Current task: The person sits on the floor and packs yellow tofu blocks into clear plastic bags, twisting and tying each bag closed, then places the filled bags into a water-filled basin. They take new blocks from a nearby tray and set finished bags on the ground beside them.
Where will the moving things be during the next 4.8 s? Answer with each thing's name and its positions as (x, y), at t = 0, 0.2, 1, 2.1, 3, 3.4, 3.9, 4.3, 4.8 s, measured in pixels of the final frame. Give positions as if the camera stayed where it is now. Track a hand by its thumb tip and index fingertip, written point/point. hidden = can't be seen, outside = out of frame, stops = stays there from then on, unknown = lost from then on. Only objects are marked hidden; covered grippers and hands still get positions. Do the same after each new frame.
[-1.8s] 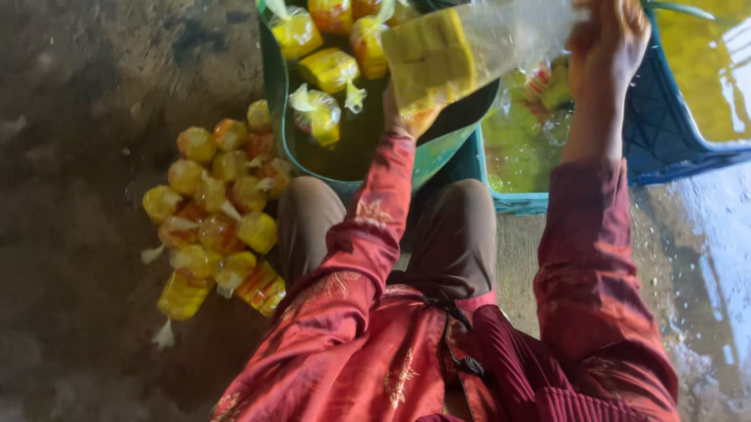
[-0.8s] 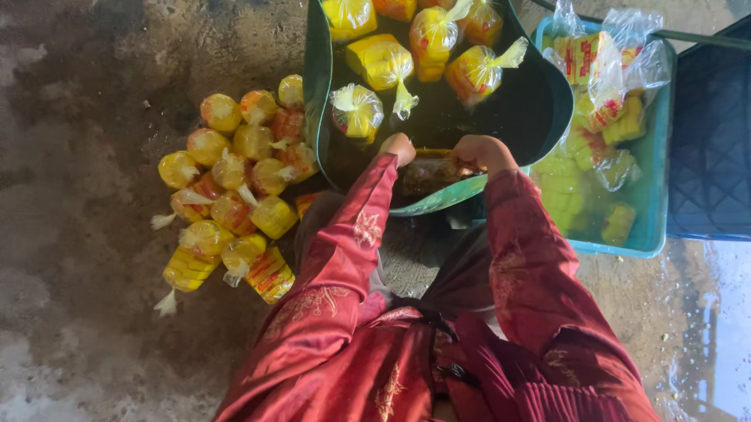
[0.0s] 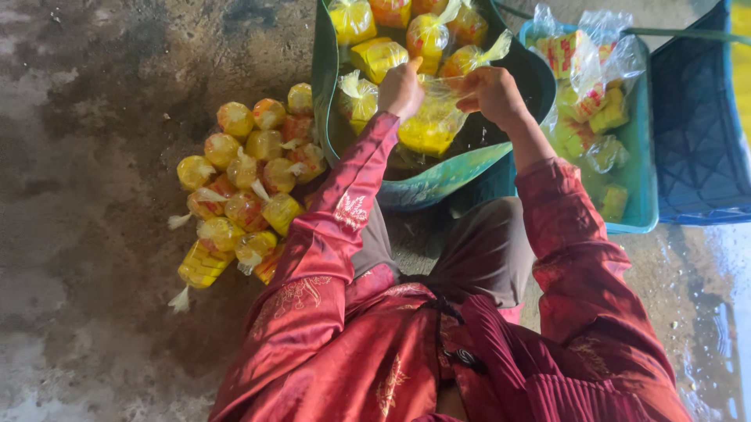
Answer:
clear plastic bag of yellow tofu: (431, 123) (440, 110) (443, 118) (454, 119) (504, 156) (441, 129) (398, 143) (394, 164) (394, 157)
left hand: (419, 73)/(422, 54) (434, 65)/(438, 64) (469, 76)/(461, 65) (493, 97)/(482, 84) (547, 66)/(544, 62) (458, 87)/(451, 87) (399, 110)/(402, 96) (397, 122)/(392, 123) (394, 135)/(394, 132)
right hand: (473, 82)/(459, 82) (449, 96)/(468, 67) (441, 43)/(452, 38) (533, 105)/(540, 119) (566, 107)/(565, 76) (474, 119)/(469, 105) (395, 124)/(398, 122) (384, 134)/(392, 130) (388, 141)/(390, 130)

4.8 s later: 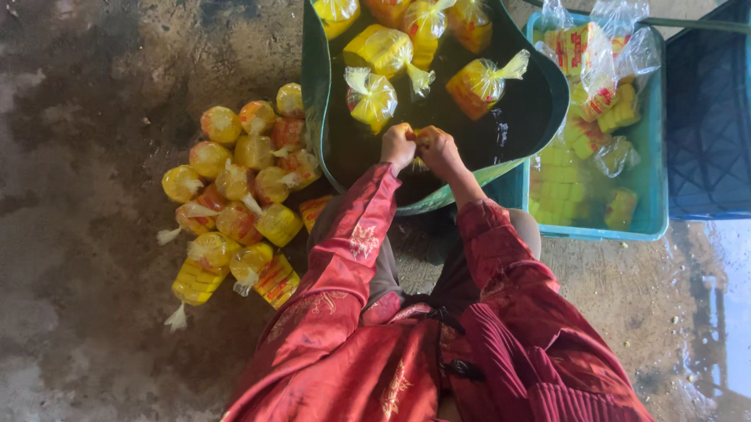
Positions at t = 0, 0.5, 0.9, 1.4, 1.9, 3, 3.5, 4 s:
clear plastic bag of yellow tofu: (417, 158) (419, 146) (416, 138) (405, 136) (405, 137) (421, 136) (432, 147) (402, 161)
left hand: (415, 134)/(415, 130) (421, 130)/(423, 115) (425, 117)/(419, 100) (412, 119)/(412, 96) (409, 121)/(405, 102) (409, 128)/(411, 122) (431, 139)/(431, 131) (417, 133)/(417, 126)
right hand: (410, 142)/(413, 130) (422, 130)/(420, 126) (424, 123)/(425, 122) (408, 131)/(413, 130) (417, 121)/(414, 117) (416, 127)/(415, 128) (521, 108)/(510, 117) (561, 117)/(582, 118)

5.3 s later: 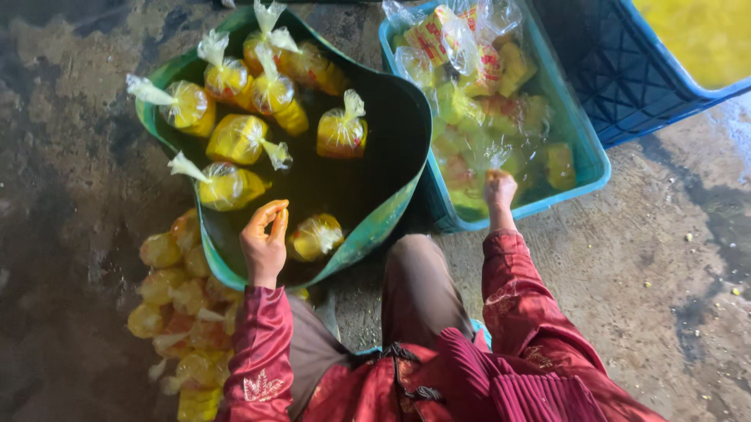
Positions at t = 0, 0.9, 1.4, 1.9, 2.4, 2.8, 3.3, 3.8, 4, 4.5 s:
clear plastic bag of yellow tofu: (475, 168) (548, 175) (556, 195) (518, 211) (549, 235) (598, 269) (618, 282) (597, 245) (553, 206) (509, 171)
left hand: (283, 213)/(283, 204) (563, 288)/(573, 280) (538, 176)/(590, 164) (506, 185)/(547, 178) (545, 203)/(578, 203) (560, 214)/(544, 220) (526, 231)/(524, 207) (562, 220)/(566, 214) (535, 194)/(562, 195) (485, 172)/(513, 160)
right hand: (484, 160)/(486, 164) (632, 85)/(619, 93) outside (679, 265)/(669, 259) (603, 240)/(588, 225) (636, 271)/(608, 242) (651, 287)/(637, 258) (638, 250)/(617, 228) (617, 211)/(583, 213) (614, 219)/(613, 213)

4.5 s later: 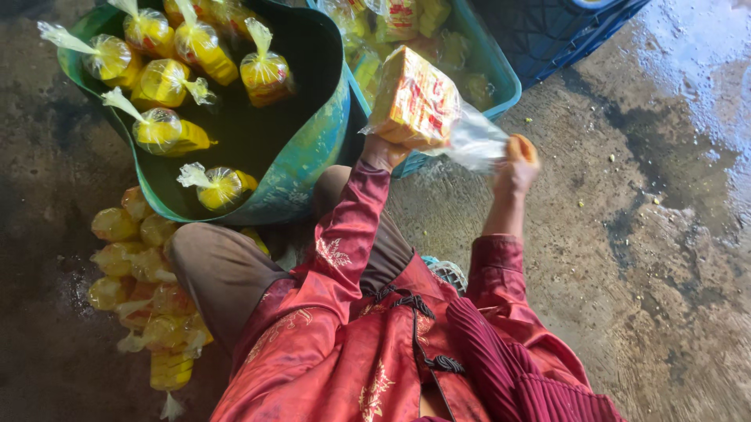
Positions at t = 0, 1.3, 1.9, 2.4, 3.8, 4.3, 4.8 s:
clear plastic bag of yellow tofu: (415, 101) (243, 41) (247, 135) (277, 158) (196, 83) (212, 105) (215, 85)
left hand: (389, 101)/(416, 89) (175, 67)/(206, 36) (214, 84)/(191, 37) (258, 147)/(259, 151) (212, 26)/(168, 5) (201, 31)/(207, 29) (228, 35)/(214, 36)
right hand: (511, 134)/(512, 130) outside (240, 60)/(256, 80) (261, 146)/(266, 153) (95, 13)/outside (217, 20)/(222, 11) (263, 19)/(275, 41)

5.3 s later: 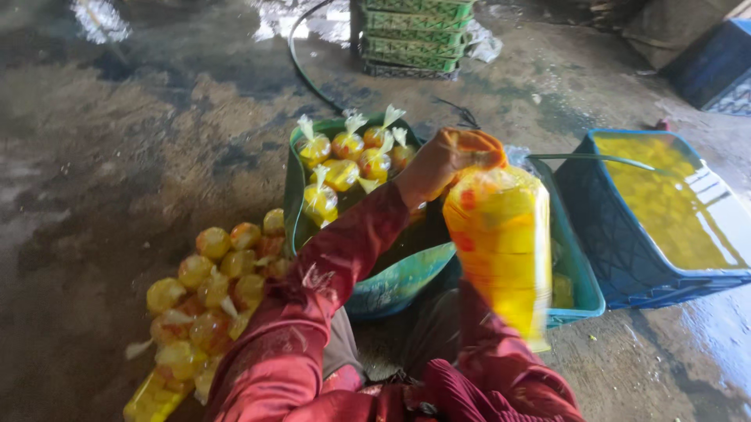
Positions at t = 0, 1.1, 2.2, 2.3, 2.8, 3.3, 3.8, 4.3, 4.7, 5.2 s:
clear plastic bag of yellow tofu: (499, 246) (365, 230) (359, 227) (361, 227) (361, 234) (364, 230) (364, 228) (365, 223) (377, 227) (375, 225)
left hand: (498, 158)/(501, 157) (376, 213)/(377, 210) (372, 229)/(371, 219) (380, 234)/(375, 224) (377, 230)/(373, 216) (371, 232)/(368, 216) (376, 233)/(373, 218) (367, 229)/(363, 214) (371, 226)/(369, 213) (364, 227)/(363, 218)
right hand: (470, 199)/(461, 190) (370, 221)/(372, 218) (374, 227)/(373, 223) (372, 231)/(369, 225) (376, 226)/(377, 224) (375, 234)/(377, 237) (377, 232)/(373, 229) (375, 229)/(376, 223) (370, 229)/(373, 227) (374, 227)/(372, 229)

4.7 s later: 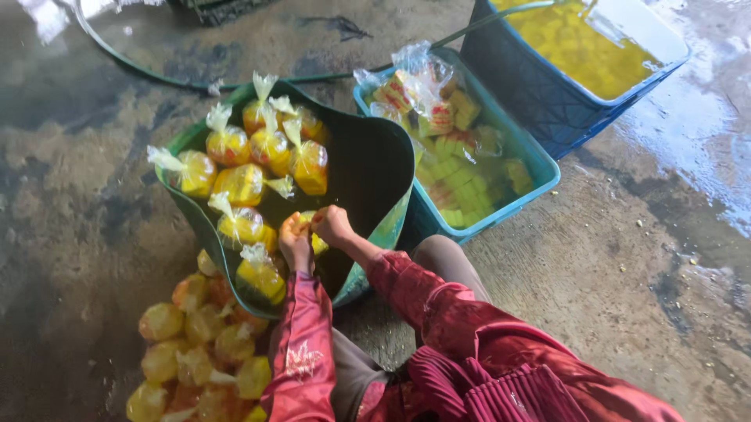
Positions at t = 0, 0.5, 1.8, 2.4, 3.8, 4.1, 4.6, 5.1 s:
clear plastic bag of yellow tofu: (312, 233) (309, 232) (333, 227) (351, 222) stops
clear plastic bag of yellow tofu: hidden hidden hidden (442, 199) (465, 173) (497, 164) (490, 182) (464, 182)
left hand: (308, 215)/(297, 203) (301, 220)/(294, 209) (339, 215)/(334, 202) (311, 228)/(316, 226) (376, 219)/(382, 217) (519, 240)/(526, 238) (469, 183)/(484, 164) (451, 191)/(460, 174)
right hand: (309, 221)/(310, 216) (312, 217)/(310, 220) (341, 198)/(348, 207) (437, 160)/(435, 161) (491, 139)/(487, 141) (526, 116)/(519, 117) (656, 150)/(655, 140) (596, 202)/(590, 192)

